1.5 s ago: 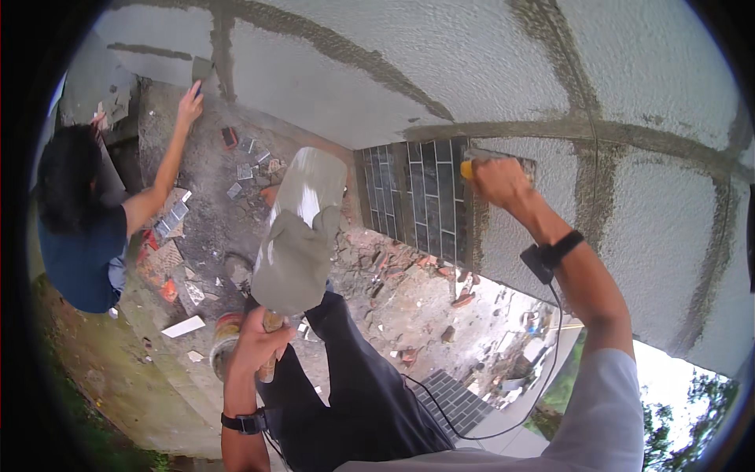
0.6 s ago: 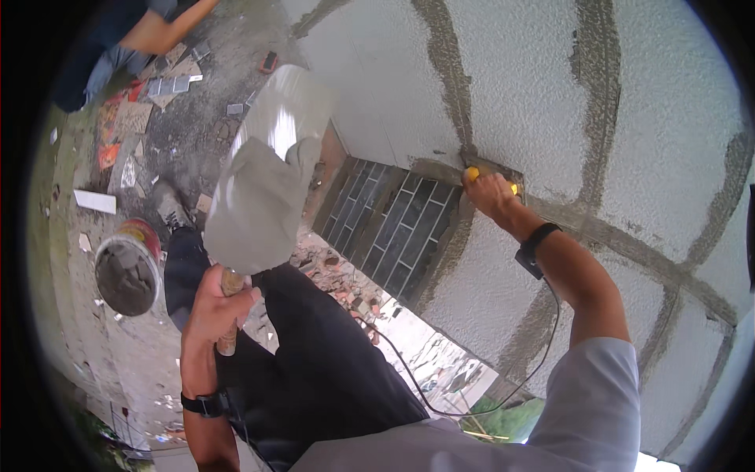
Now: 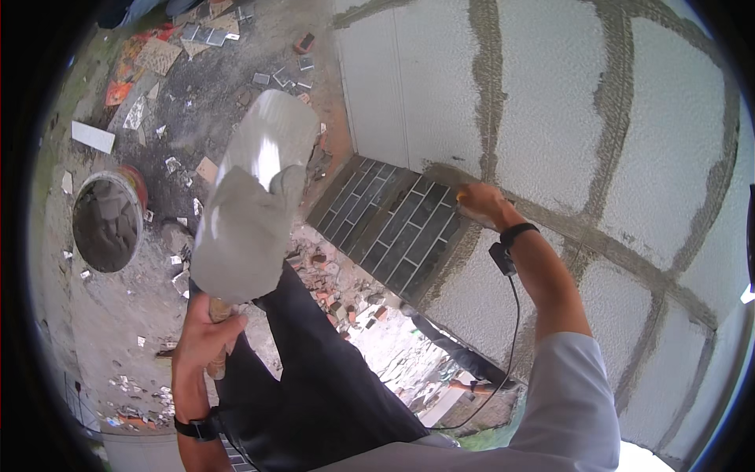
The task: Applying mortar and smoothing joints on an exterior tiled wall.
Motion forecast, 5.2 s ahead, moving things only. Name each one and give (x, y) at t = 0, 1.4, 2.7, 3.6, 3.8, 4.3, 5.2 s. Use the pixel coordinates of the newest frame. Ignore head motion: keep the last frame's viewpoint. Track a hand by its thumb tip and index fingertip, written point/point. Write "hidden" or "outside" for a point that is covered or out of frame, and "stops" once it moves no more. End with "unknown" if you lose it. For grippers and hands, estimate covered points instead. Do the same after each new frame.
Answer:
wooden-handled mortar trowel: (249, 217) (315, 236) (136, 229) (130, 228) (133, 236) (171, 223) (127, 279)
yellow-handled grout float: (474, 192) (397, 172) (356, 154) (411, 163) (428, 168) (476, 177) (358, 153)
left hand: (244, 318)/(234, 301) (271, 310)/(270, 284) (162, 252)/(148, 228) (171, 288)/(163, 280) (177, 306)/(169, 295) (198, 313)/(185, 292) (157, 296)/(144, 272)
right hand: (468, 199)/(467, 193) (406, 240)/(409, 197) (350, 161)/(355, 162) (405, 171)/(413, 171) (421, 178)/(429, 177) (467, 191)/(475, 183) (348, 155)/(355, 158)

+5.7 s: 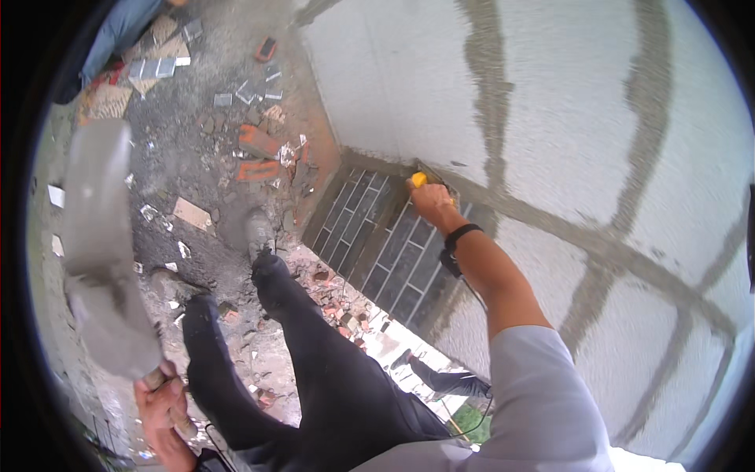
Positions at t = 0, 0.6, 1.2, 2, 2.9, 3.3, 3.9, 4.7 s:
wooden-handled mortar trowel: (106, 277) (139, 350) hidden hidden hidden outside (204, 214) (202, 40)
yellow-handled grout float: (428, 183) (602, 266) hidden (537, 432) hidden hidden (521, 188) (364, 11)
left hand: (175, 384)/(161, 357) (194, 457)/(176, 437) unknown
right hand: (413, 190)/(417, 188) (582, 275)/(592, 242) unknown

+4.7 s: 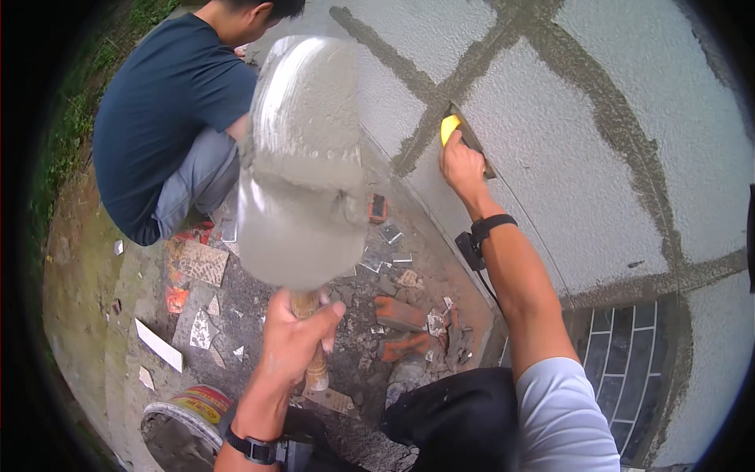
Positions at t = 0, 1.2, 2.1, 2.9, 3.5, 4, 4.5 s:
wooden-handled mortar trowel: (303, 189) (353, 210) (323, 207) (344, 215) (441, 290) (444, 265) (407, 239)
yellow-handled grout float: (462, 138) (555, 244) (513, 176) (518, 220) (536, 300) (512, 344) (517, 325)
left hand: (339, 308)/(326, 303) (360, 330)/(344, 317) (335, 329)/(319, 316) (341, 321)/(328, 312) (400, 368)/(393, 354) (410, 354)/(401, 341) (381, 331)/(370, 319)
right hand: (450, 149)/(456, 142) (537, 259)/(552, 251) (495, 193)/(509, 181) (499, 229)/(516, 222) (566, 298)/(540, 288) (531, 338)/(514, 339) (520, 323)/(509, 321)

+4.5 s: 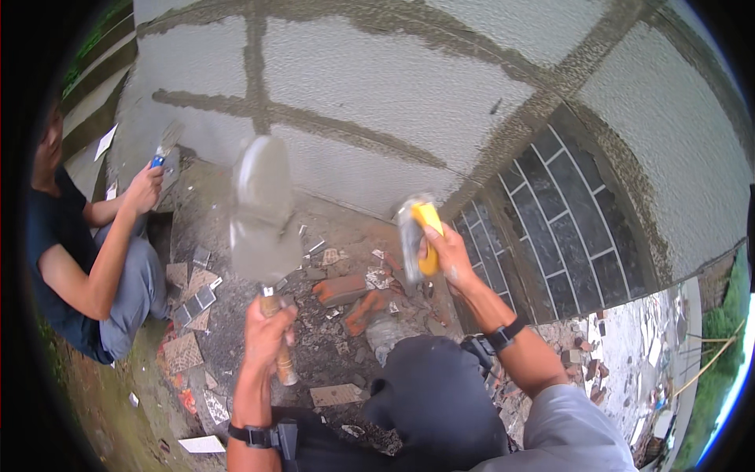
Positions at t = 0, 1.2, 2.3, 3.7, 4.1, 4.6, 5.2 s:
wooden-handled mortar trowel: (265, 230) (249, 247) (248, 258) (239, 263) (239, 262) (246, 260) (257, 258)
yellow-handled grout float: (421, 236) (416, 250) (425, 203) (424, 185) (409, 181) (398, 192) (341, 272)
left hand: (294, 310)/(282, 307) (282, 328)/(272, 324) (276, 332)/(268, 329) (272, 341)/(263, 338) (273, 341)/(263, 338) (277, 339)/(268, 333) (289, 341)/(279, 335)
right hand: (420, 232)/(414, 237) (429, 235)/(425, 238) (434, 201)/(439, 199) (416, 193)/(440, 186) (396, 186)/(421, 177) (419, 183)/(417, 182) (338, 265)/(329, 246)

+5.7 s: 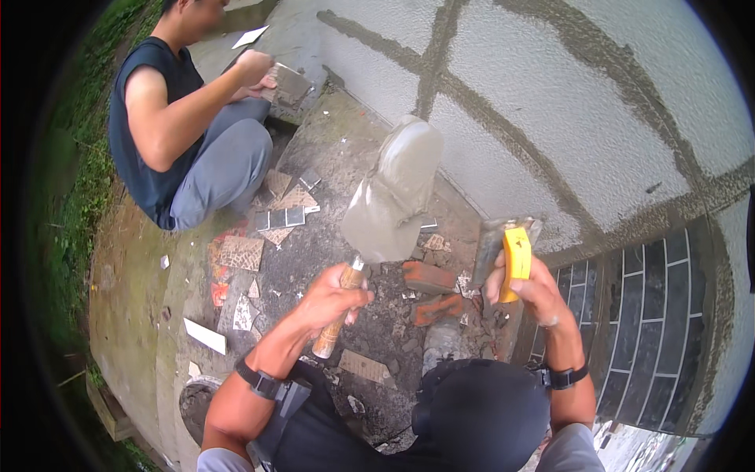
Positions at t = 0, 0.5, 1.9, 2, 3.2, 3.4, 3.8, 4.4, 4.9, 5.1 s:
wooden-handled mortar trowel: (390, 206) (394, 199) (429, 189) (437, 190) (274, 214) (276, 211) (285, 216) (321, 226) (323, 210) (344, 193)
yellow-handled grout float: (511, 260) (449, 279) (581, 147) (613, 134) (546, 267) (547, 266) (537, 248) (553, 255) (537, 255) (500, 229)
left hand: (374, 299)/(365, 290) (376, 286)/(372, 277) (343, 260)/(329, 239) (342, 261)/(328, 240) (288, 264)/(275, 266) (298, 262)/(283, 265) (301, 268)/(288, 267) (320, 273)/(307, 266) (325, 277)/(314, 267) (335, 281)/(325, 272)
right hand: (515, 281)/(497, 263) (442, 322)/(436, 289) (529, 180)/(543, 131) (554, 162)/(573, 113) (527, 279)/(530, 282) (529, 277)/(531, 279) (517, 259)/(520, 259) (546, 270)/(550, 268) (527, 269)/(530, 268) (498, 229)/(507, 230)

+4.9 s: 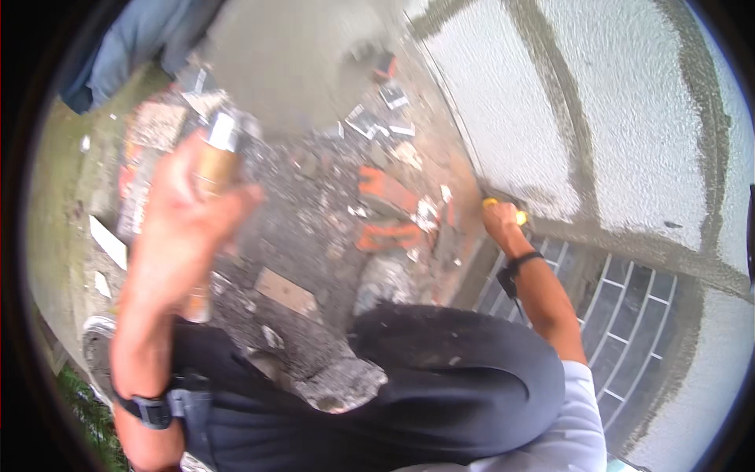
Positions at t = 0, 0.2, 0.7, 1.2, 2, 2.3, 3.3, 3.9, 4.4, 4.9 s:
wooden-handled mortar trowel: (289, 65) (336, 46) (362, 59) (296, 66) (375, 77) (340, 49) (303, 96) (316, 118) (302, 109) (327, 66)
yellow-handled grout float: (505, 209) (495, 172) (437, 155) (496, 190) (490, 127) (474, 169) (494, 160) (504, 218) (491, 186) (470, 110)
left hand: (260, 190)/(243, 167) (275, 198)/(261, 179) (284, 205)/(276, 181) (261, 199)/(244, 184) (291, 203)/(284, 183) (279, 184)/(265, 162) (266, 197)/(248, 178) (267, 208)/(250, 186) (257, 205)/(239, 183) (278, 214)/(265, 196)
right hand: (490, 219)/(492, 219) (495, 172)/(500, 176) (487, 140)/(441, 142) (483, 205)/(487, 205) (551, 117)/(499, 118) (474, 169)/(471, 167) (477, 166)/(481, 169) (497, 233)/(494, 225) (482, 198)/(480, 194) (470, 126)/(476, 105)

